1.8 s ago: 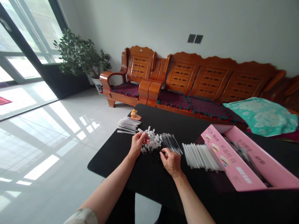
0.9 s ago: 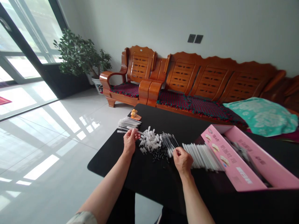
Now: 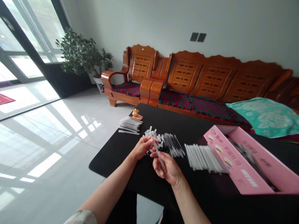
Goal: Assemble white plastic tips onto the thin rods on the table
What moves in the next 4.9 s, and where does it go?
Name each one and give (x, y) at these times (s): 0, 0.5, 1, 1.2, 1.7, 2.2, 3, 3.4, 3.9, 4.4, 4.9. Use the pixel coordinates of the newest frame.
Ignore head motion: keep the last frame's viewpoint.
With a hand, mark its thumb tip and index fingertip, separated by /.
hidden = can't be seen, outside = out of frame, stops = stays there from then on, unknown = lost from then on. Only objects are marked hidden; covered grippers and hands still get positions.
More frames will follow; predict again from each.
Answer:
translucent white pen barrel: (159, 156) (155, 150) (155, 147) (156, 153) (164, 152) (208, 155) hidden hidden hidden hidden hidden
translucent white pen barrel: (128, 133) (128, 133) (128, 133) (128, 133) (128, 133) (128, 133) (124, 140) (147, 139) (150, 138) stops
thin pen refill rod: hidden hidden hidden hidden hidden hidden (177, 142) (168, 144) (161, 145) (160, 147) hidden
left hand: (154, 139)/(157, 142) (153, 138)/(156, 142) (152, 137)/(155, 141) (152, 138)/(154, 141) (147, 133)/(150, 135) (150, 139)/(151, 138) (137, 135)/(139, 135) (157, 143)/(160, 144) (151, 135)/(153, 136) (150, 135)/(151, 138) (149, 134)/(151, 137)
right hand: (159, 151)/(152, 156) (156, 150)/(153, 155) (156, 151)/(154, 154) (157, 149)/(151, 154) (167, 156)/(164, 153) (207, 152)/(208, 153) (171, 148)/(170, 146) (165, 149)/(164, 143) (165, 149)/(163, 145) (163, 150)/(161, 148) (162, 150)/(161, 147)

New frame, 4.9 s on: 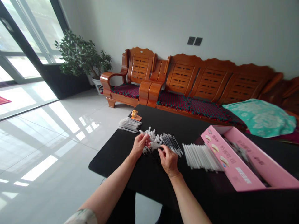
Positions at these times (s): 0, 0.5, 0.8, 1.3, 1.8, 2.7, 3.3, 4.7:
translucent white pen barrel: (149, 139) (149, 139) (149, 139) (149, 138) (142, 135) (134, 132) (155, 144) (153, 150)
left hand: (148, 134)/(150, 138) (148, 135)/(150, 138) (148, 135)/(150, 138) (148, 135)/(150, 138) (145, 133)/(146, 136) (133, 129)/(134, 132) (155, 142)/(157, 143) (151, 138)/(153, 142)
right hand: (161, 149)/(160, 147) (161, 149)/(160, 147) (162, 149)/(160, 148) (161, 149)/(160, 147) (161, 151)/(160, 150) (174, 148)/(172, 150) (162, 150)/(160, 147) (154, 147)/(149, 153)

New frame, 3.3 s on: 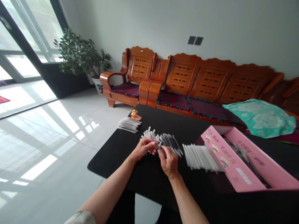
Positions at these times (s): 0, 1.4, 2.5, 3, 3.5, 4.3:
translucent white pen barrel: (155, 144) (153, 151) (162, 152) (203, 157) hidden hidden
translucent white pen barrel: hidden hidden hidden hidden (129, 131) (133, 137)
left hand: (155, 143)/(157, 144) (151, 138)/(153, 143) (148, 136)/(150, 137) (151, 141)/(151, 140) (135, 134)/(137, 131) (145, 137)/(147, 137)
right hand: (162, 151)/(160, 148) (154, 148)/(149, 154) (164, 158)/(161, 155) (203, 153)/(204, 153) (177, 147)/(177, 146) (173, 149)/(172, 146)

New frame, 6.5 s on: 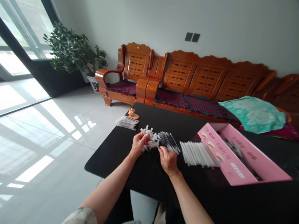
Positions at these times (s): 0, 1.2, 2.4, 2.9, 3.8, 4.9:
translucent white pen barrel: (149, 139) (149, 139) (149, 139) (144, 135) (132, 130) (152, 149)
left hand: (149, 134)/(150, 137) (149, 134)/(149, 137) (149, 134)/(149, 137) (145, 133)/(146, 136) (132, 128)/(134, 131) (148, 136)/(151, 138)
right hand: (161, 149)/(159, 149) (160, 149)/(159, 149) (160, 149)/(159, 149) (161, 149)/(160, 150) (172, 147)/(170, 147) (152, 144)/(148, 150)

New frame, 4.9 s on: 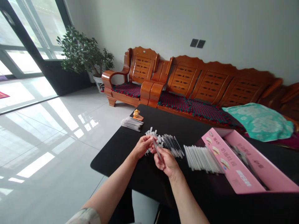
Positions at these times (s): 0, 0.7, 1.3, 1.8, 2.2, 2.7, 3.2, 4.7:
translucent white pen barrel: (157, 151) (155, 149) (194, 152) hidden hidden hidden hidden hidden
translucent white pen barrel: hidden hidden hidden hidden hidden hidden (128, 131) (151, 141)
thin pen refill rod: hidden hidden hidden hidden (178, 144) (177, 143) (177, 143) (163, 149)
left hand: (153, 138)/(156, 140) (150, 135)/(152, 139) (153, 140)/(151, 137) (144, 134)/(146, 133) (139, 128)/(139, 122) (140, 133)/(139, 126) (136, 134)/(136, 130) (158, 145)/(163, 143)
right hand: (158, 146)/(153, 151) (155, 147)/(152, 154) (194, 152)/(194, 152) (190, 148)/(189, 147) (183, 150)/(183, 148) (182, 149)/(181, 148) (182, 149)/(181, 148) (167, 153)/(165, 151)

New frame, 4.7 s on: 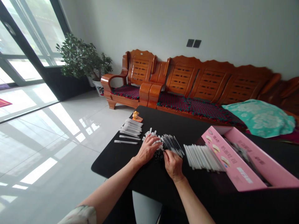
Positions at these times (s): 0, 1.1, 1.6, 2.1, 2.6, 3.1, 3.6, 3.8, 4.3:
translucent white pen barrel: (150, 141) (154, 142) (154, 143) (151, 140) (153, 143) (153, 142) (145, 137) (150, 139) (137, 134)
left hand: (158, 145)/(162, 143) (151, 136)/(153, 138) (150, 136)/(151, 138) (150, 136)/(152, 138) (151, 136)/(153, 139) (151, 136)/(152, 139) (146, 134)/(147, 137) (149, 135)/(150, 138) (140, 132)/(141, 134)
right hand: (166, 153)/(164, 151) (164, 153)/(162, 153) (164, 153)/(162, 153) (163, 153)/(163, 152) (164, 153)/(164, 153) (165, 153)/(164, 154) (165, 152)/(165, 153) (164, 153)/(164, 151) (179, 150)/(177, 153)

